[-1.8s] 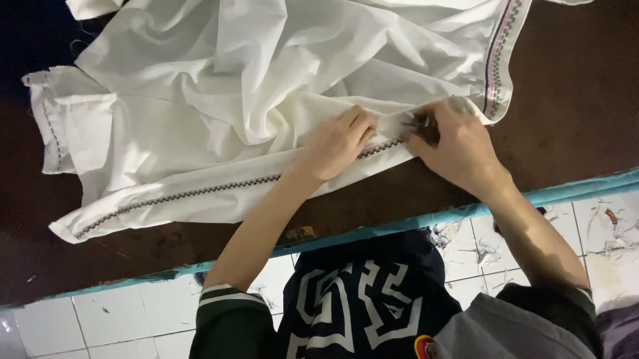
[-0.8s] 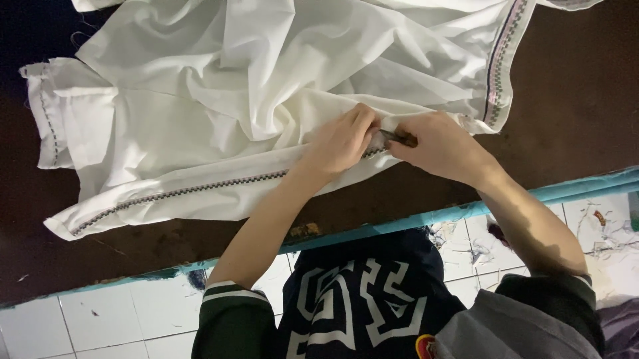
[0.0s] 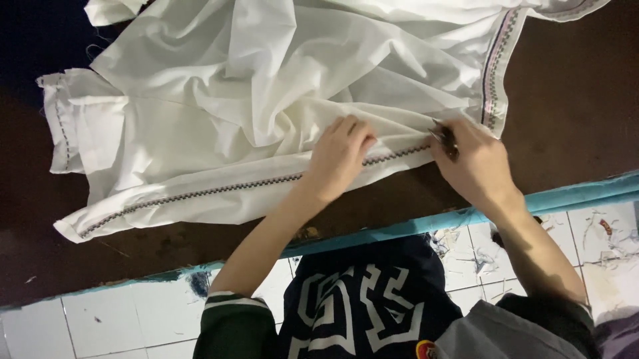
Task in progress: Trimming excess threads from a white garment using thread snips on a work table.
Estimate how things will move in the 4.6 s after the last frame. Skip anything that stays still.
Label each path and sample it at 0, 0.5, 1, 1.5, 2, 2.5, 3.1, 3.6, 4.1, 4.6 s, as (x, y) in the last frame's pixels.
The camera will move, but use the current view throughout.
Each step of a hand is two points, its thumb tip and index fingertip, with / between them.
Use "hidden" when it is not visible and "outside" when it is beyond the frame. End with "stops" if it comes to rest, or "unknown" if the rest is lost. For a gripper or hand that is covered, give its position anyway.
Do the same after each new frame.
white garment with embroidered trim: (285, 115) (279, 126) (281, 130) (279, 128) (288, 135) (285, 138) (285, 140) (285, 135) (298, 125) (314, 114)
dark metal thread snips: (446, 139) (469, 214) (408, 221) (465, 214) (496, 174) (383, 226) (421, 205) (502, 124) (440, 158) (370, 196)
left hand: (373, 141)/(369, 138) (378, 203)/(377, 203) (382, 212)/(379, 214) (438, 281)/(449, 259) (339, 205)/(353, 191) (343, 200)/(344, 203) (381, 242)/(379, 254) (173, 227)/(133, 218) (238, 200)/(222, 195) (308, 196)/(305, 197)
right hand: (435, 140)/(439, 127) (449, 221)/(452, 197) (406, 230)/(413, 226) (449, 210)/(456, 188) (474, 173)/(500, 159) (381, 238)/(391, 223) (406, 216)/(408, 204) (484, 119)/(494, 116) unknown

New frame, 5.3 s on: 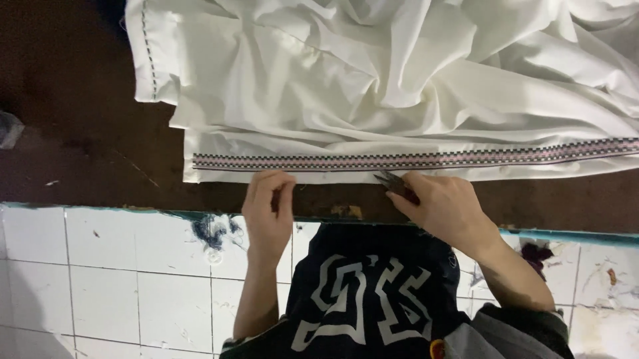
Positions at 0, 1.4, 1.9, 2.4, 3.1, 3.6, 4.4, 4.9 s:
white garment with embroidered trim: (389, 88) (369, 103) (379, 94) (397, 89) (417, 82) (410, 83) stops
dark metal thread snips: (395, 184) (366, 183) (562, 184) (634, 179) (392, 64) (388, 73) (384, 79) (384, 81)
left hand: (297, 181)/(300, 181) (263, 229)/(270, 210) (188, 198)/(197, 168) (200, 185)/(207, 172) (363, 79)/(360, 83) (336, 75)/(330, 74) (350, 81)/(352, 84) (359, 88)/(356, 91)
right hand: (392, 198)/(406, 191) (359, 190)/(367, 166) (550, 182)/(549, 161) (631, 186)/outside (380, 70)/(377, 65) (380, 83)/(382, 85) (376, 88)/(382, 88) (376, 90)/(383, 89)

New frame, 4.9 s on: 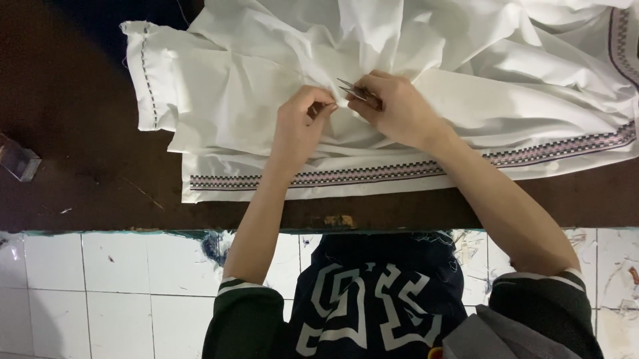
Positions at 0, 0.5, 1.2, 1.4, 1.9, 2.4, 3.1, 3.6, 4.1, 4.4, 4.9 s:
dark metal thread snips: (359, 94) (363, 85) (362, 112) (358, 110) (358, 109) (368, 101) (518, 113) (587, 149) (608, 178) outside outside
left hand: (336, 102)/(333, 105) (324, 98)/(329, 100) (325, 98)/(329, 97) (327, 100)/(331, 98) (327, 99)/(330, 98) (330, 143)/(330, 147) (246, 207)/(229, 187) (267, 165)/(263, 147) (263, 248)/(274, 246) (215, 223)/(216, 201) (199, 195)/(202, 192)
right hand: (353, 103)/(359, 102) (356, 105)/(361, 87) (366, 126)/(376, 114) (362, 127)/(374, 113) (362, 125)/(376, 113) (367, 112)/(380, 106) (495, 113)/(506, 89) (560, 135)/(565, 134) (584, 164)/(590, 149) outside outside/(631, 139)

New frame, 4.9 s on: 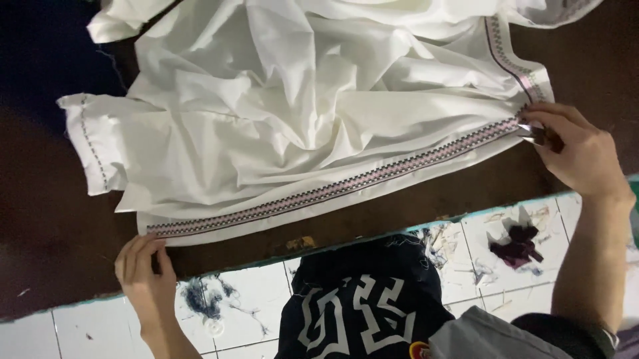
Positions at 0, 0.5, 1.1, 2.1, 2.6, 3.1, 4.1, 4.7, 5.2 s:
white garment with embroidered trim: (324, 115) (317, 125) (301, 123) (301, 125) (303, 116) (298, 123) (307, 123) (309, 124) (322, 117)
dark metal thread snips: (539, 134) (581, 107) (520, 106) (393, 116) (451, 84) (450, 84) (445, 84) (438, 89) (443, 86)
left hand: (160, 246)/(161, 242) (109, 241)/(115, 233) (162, 219)/(144, 192) (203, 222)/(167, 197) (134, 237)/(138, 236) (104, 247)/(107, 247) (238, 203)/(236, 204) (214, 212)/(218, 209) (259, 252)/(281, 251)
right hand: (541, 138)/(525, 117) (554, 101)/(561, 94) (503, 95)/(516, 89) (386, 119)/(398, 111) (432, 87)/(435, 71) (432, 86)/(436, 70) (430, 87)/(434, 71) (421, 91)/(433, 83) (427, 89)/(433, 80)

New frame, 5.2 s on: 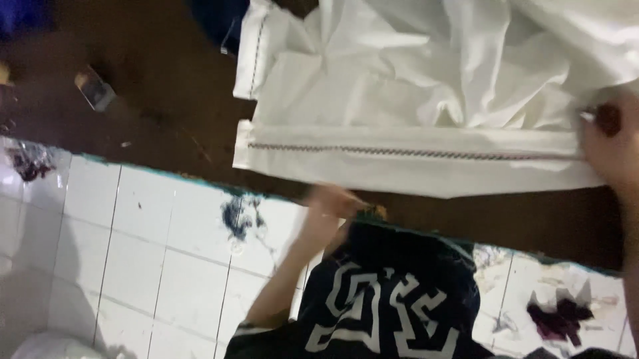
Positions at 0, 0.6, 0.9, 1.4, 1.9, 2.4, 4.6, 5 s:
white garment with embroidered trim: (434, 100) (436, 98) (427, 93) (419, 92) (420, 92) (423, 90) (538, 104) (551, 67)
dark metal thread snips: (602, 118) (583, 109) (380, 151) (349, 151) (349, 152) (357, 146) hidden hidden
left hand: (334, 200)/(352, 208) (337, 149)/(337, 139) (332, 149)/(333, 146) (326, 149)/(330, 145) (327, 148)/(327, 149) (280, 193)/(286, 195) (452, 110)/(493, 52) (434, 13)/(447, 6)
right hand: (579, 113)/(594, 106) (549, 121)/(580, 92) (375, 160)/(386, 141) (344, 163)/(361, 152) (342, 162)/(360, 157) (347, 155)/(362, 153) unknown

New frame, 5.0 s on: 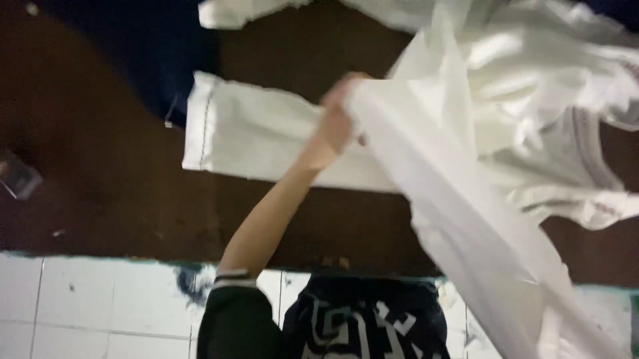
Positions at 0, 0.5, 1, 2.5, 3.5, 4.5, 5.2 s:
white garment with embroidered trim: (459, 140) (361, 78) (339, 115) (336, 138) (330, 142) (331, 148) (340, 153)
dark metal thread snips: hidden hidden hidden (465, 211) (397, 193) (409, 244) (435, 241)
left hand: (364, 95)/(373, 87) (157, 171)/(174, 174) (230, 205)/(213, 167) (352, 198)/(364, 177) (370, 191)/(373, 190) (339, 233)/(332, 215) (395, 238)/(403, 237)

